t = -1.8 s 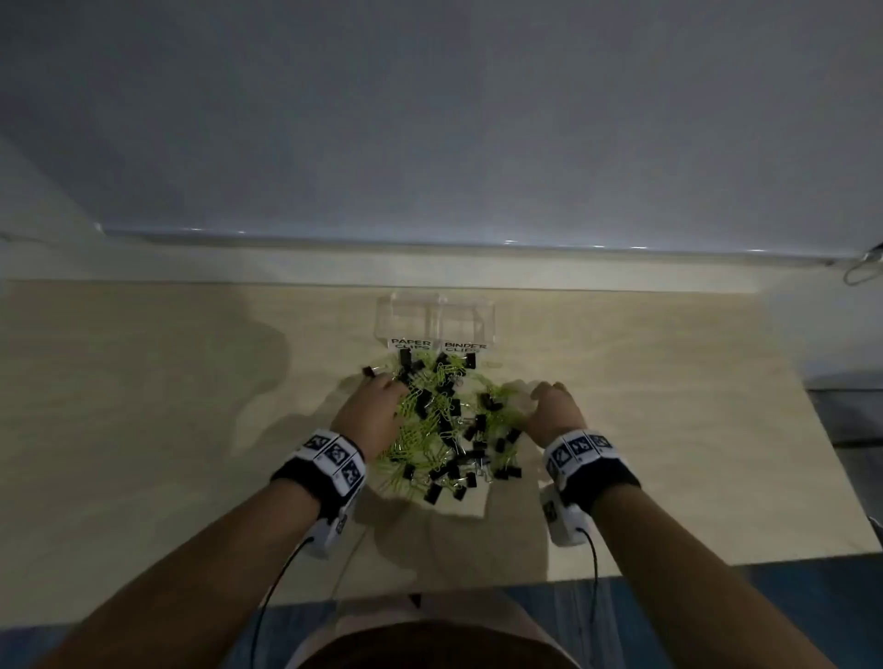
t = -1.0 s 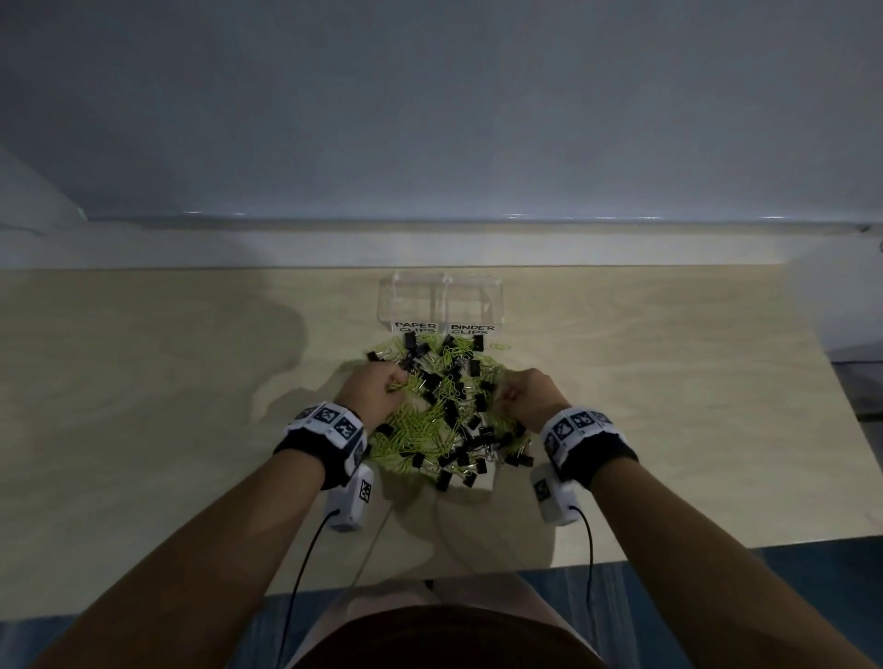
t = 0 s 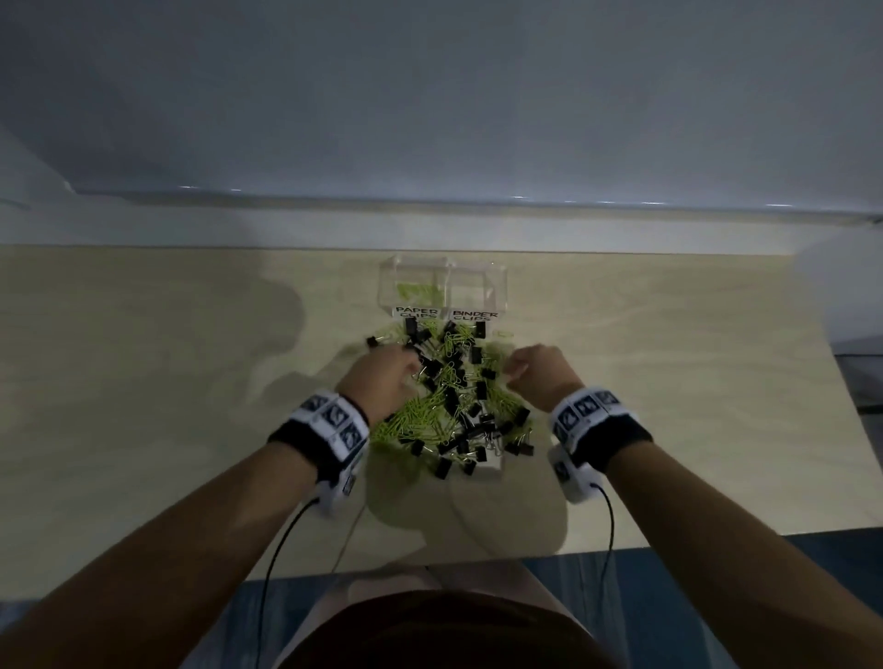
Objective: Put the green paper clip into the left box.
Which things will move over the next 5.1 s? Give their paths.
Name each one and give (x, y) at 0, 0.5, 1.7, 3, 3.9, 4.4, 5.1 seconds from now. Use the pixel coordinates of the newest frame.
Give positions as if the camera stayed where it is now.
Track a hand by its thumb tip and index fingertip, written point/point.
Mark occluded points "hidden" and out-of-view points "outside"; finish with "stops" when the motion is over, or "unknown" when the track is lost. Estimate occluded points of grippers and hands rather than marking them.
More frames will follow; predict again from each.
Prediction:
left hand: (417, 382)/(421, 369) (417, 413)/(415, 398) (400, 305)/(399, 304) (388, 451)/(400, 418) (413, 290)/(416, 271) (388, 418)/(407, 385) (393, 407)/(388, 403)
right hand: (514, 378)/(503, 376) (492, 398)/(489, 394) (411, 331)/(414, 321) (428, 409)/(409, 395) (443, 275)/(445, 272) (424, 400)/(404, 394) (437, 405)/(428, 406)

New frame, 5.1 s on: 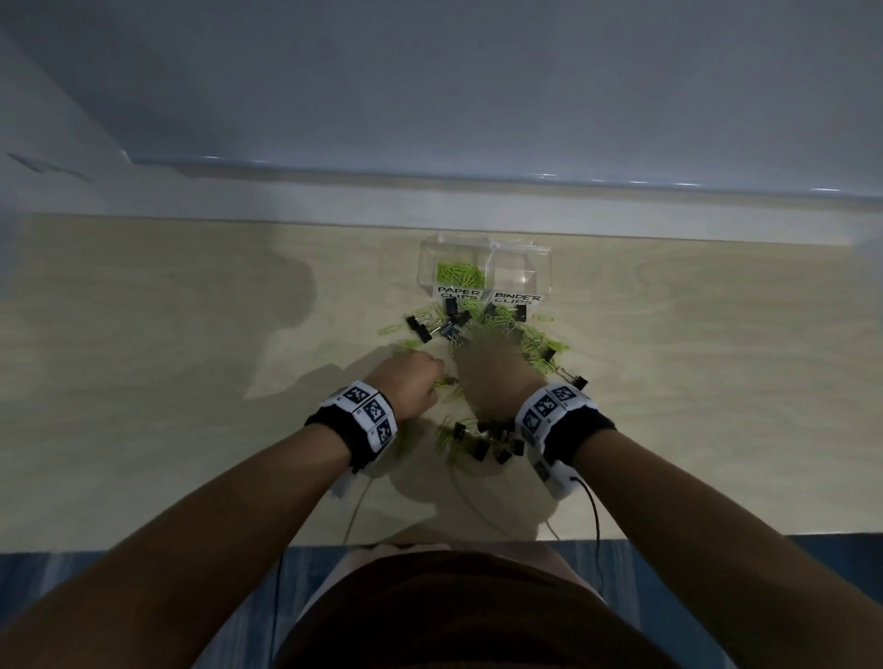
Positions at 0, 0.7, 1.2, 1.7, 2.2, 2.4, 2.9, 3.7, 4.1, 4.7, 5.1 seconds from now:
black binder clip: hidden hidden (383, 411) (357, 400) (337, 350) stops
small black binder clip: hidden hidden hidden hidden (416, 380) (416, 387) (332, 367) stops
small black binder clip: hidden hidden hidden (416, 387) (378, 451) stops
bunch of green paper clips: hidden hidden hidden hidden hidden hidden (393, 396) (433, 398) (456, 380) (469, 257) hidden
left hand: (434, 387)/(429, 383) (450, 280)/(451, 279) (413, 350)/(418, 351) (366, 402)/(372, 382) (422, 390)/(417, 379) (418, 392)/(423, 383) (388, 429)/(382, 379) (431, 413)/(429, 383) (438, 379)/(443, 374) (458, 253)/(461, 251) (462, 416)/(463, 408)
right hand: (477, 387)/(467, 388) (479, 263)/(474, 252) (432, 382)/(424, 376) (438, 387)/(436, 385) (401, 443)/(392, 443) (462, 399)/(452, 401) (406, 362)/(380, 349) (449, 420)/(439, 381) (476, 384)/(467, 377) (477, 246)/(480, 247) (488, 386)/(477, 393)

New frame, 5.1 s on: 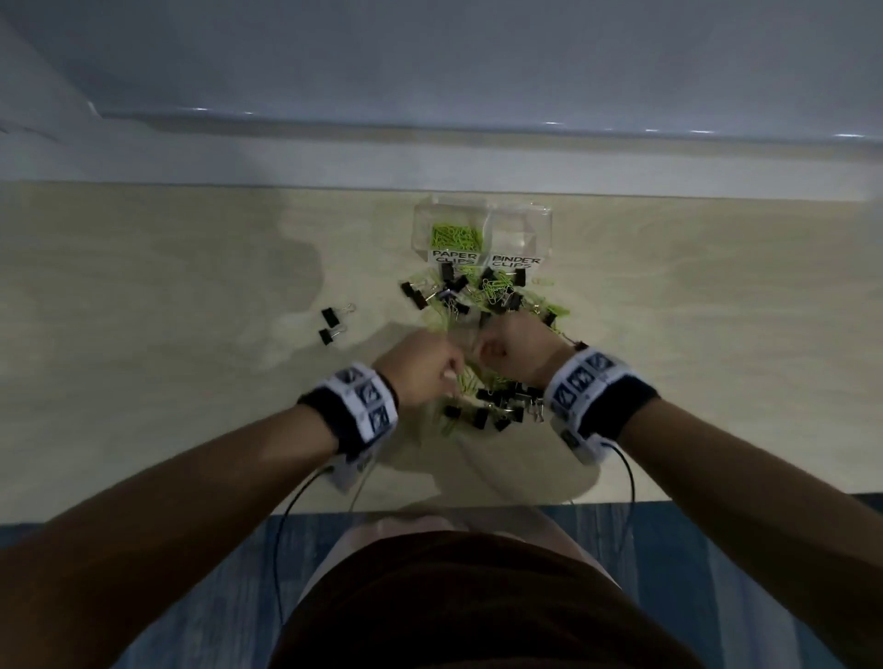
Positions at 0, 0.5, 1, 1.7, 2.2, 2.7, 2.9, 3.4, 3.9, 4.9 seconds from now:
black binder clip: hidden (420, 377) (357, 302) (357, 302) (357, 302) (357, 302) (357, 302) (357, 302) (357, 302) hidden
black binder clip: (417, 298) (417, 298) (417, 298) (416, 299) (404, 321) hidden hidden hidden hidden hidden
left hand: (459, 382)/(460, 375) (426, 385)/(435, 371) (480, 439)/(488, 419) (410, 308)/(409, 289) (397, 308)/(394, 310) (412, 323)/(407, 311) (406, 321)/(407, 321) (403, 329)/(411, 323) (404, 324)/(414, 304) (356, 320)/(360, 316)
right hand: (486, 351)/(474, 359) (479, 392)/(479, 385) (532, 363)/(518, 359) (533, 358)/(533, 348) (545, 355)/(541, 361) (451, 299)/(442, 290) (464, 299)/(462, 296) (497, 305)/(472, 293) (458, 303)/(438, 305) (464, 324)/(463, 318)

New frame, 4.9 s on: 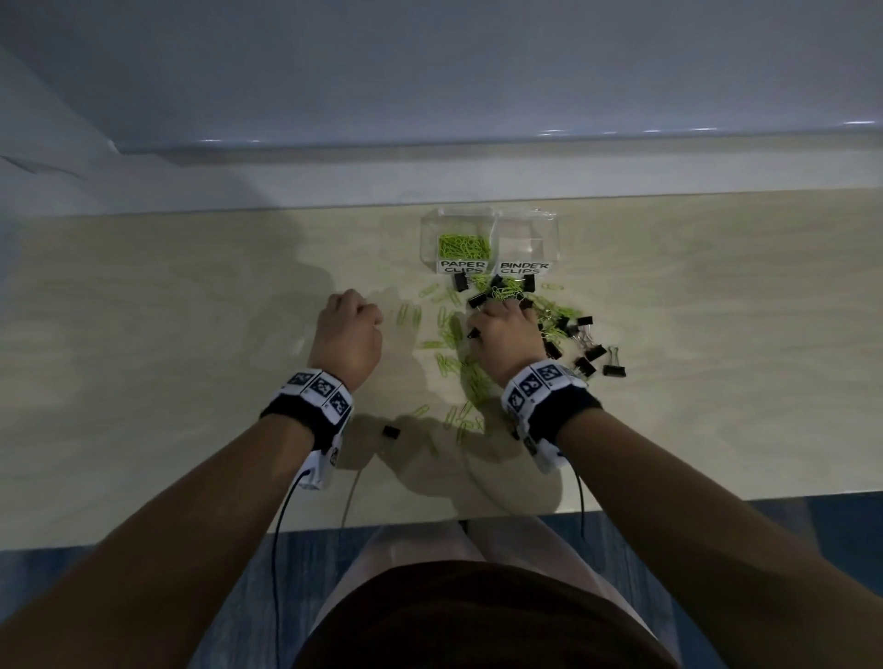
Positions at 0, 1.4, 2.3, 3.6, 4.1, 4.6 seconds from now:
black binder clip: hidden (481, 302) (382, 309) hidden hidden hidden
bunch of green paper clips: hidden hidden hidden (459, 362) (468, 359) (464, 219)
left hand: (368, 333)/(373, 329) (468, 312)/(486, 291) (389, 313)/(383, 290) (467, 391)/(454, 340) (457, 358)/(456, 354) (461, 218)/(457, 212)
right hand: (475, 333)/(475, 327) (539, 346)/(538, 334) (555, 326)/(549, 320) (475, 375)/(462, 341) (501, 333)/(497, 326) (488, 224)/(481, 216)

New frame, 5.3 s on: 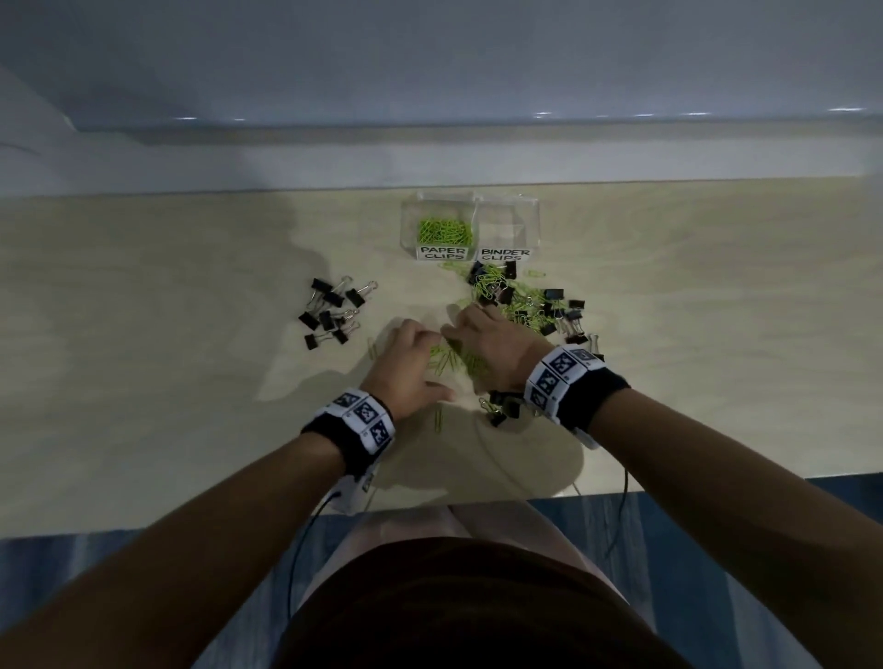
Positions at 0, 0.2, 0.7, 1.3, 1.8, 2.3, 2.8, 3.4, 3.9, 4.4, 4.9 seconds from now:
black binder clip: hidden hidden hidden hidden hidden hidden (406, 311) (376, 303) (369, 285) stops
black binder clip: hidden hidden hidden hidden (489, 277) (489, 277) (489, 277) (489, 277) (489, 278) (555, 293) hidden
bunch of green paper clips: (446, 357) (458, 362) (459, 332) (460, 227) hidden hidden hidden hidden hidden hidden hidden
left hand: (454, 394)/(437, 336) (461, 379)/(448, 351) (437, 344)/(432, 341) (446, 216)/(447, 212) (456, 314)/(469, 289) (418, 325)/(431, 286) (370, 324)/(384, 298) (379, 302)/(379, 287) (453, 316)/(454, 298) (366, 279)/(372, 268) (456, 299)/(464, 289)
right hand: (478, 390)/(447, 326) (485, 373)/(453, 336) (470, 331)/(470, 325) (492, 217)/(477, 217) (510, 323)/(498, 315) (559, 290)/(564, 287) (532, 311)/(525, 296) (514, 313)/(517, 307) (512, 294)/(490, 277) (554, 300)/(554, 283) (462, 324)/(464, 308)

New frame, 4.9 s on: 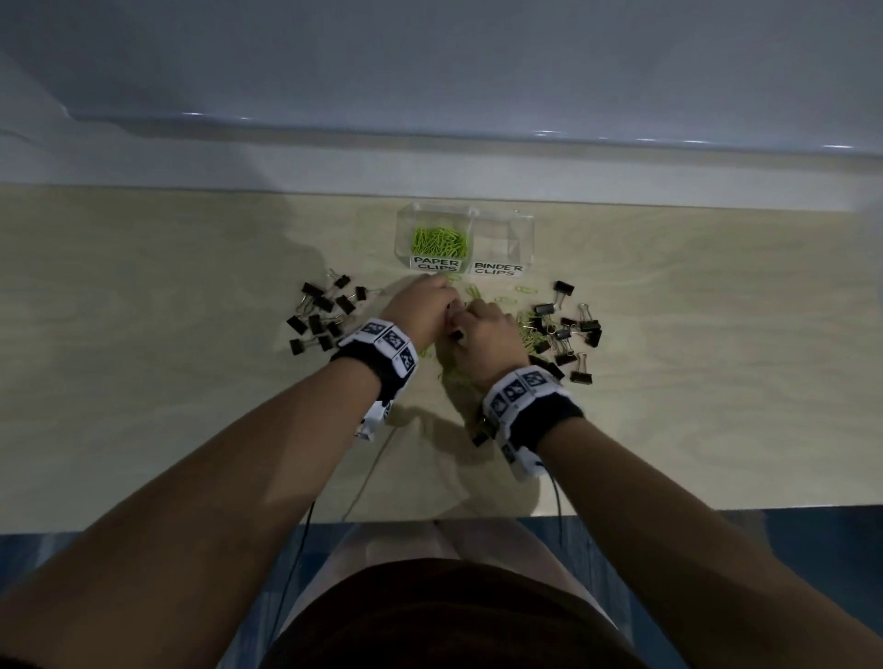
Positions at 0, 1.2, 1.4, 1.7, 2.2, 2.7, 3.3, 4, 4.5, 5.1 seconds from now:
black binder clip: hidden hidden hidden hidden hidden hidden hidden (431, 309) (389, 305) (389, 305)
bunch of green paper clips: hidden (430, 329) (441, 350) (447, 357) (441, 329) (442, 214) hidden hidden hidden hidden
left hand: (446, 311)/(456, 301) (433, 344)/(424, 296) (449, 384)/(435, 317) (445, 366)/(441, 342) (427, 326)/(430, 312) (440, 220)/(436, 216) (484, 387)/(492, 370) (424, 320)/(426, 305) (497, 364)/(512, 352) (479, 349)/(492, 339)
right hand: (451, 336)/(454, 320) (494, 355)/(462, 327) (465, 357)/(467, 300) (462, 379)/(457, 329) (473, 324)/(467, 318) (447, 210)/(445, 198) (529, 375)/(511, 365) (546, 383)/(536, 373) (617, 360)/(606, 343) (519, 388)/(514, 380)

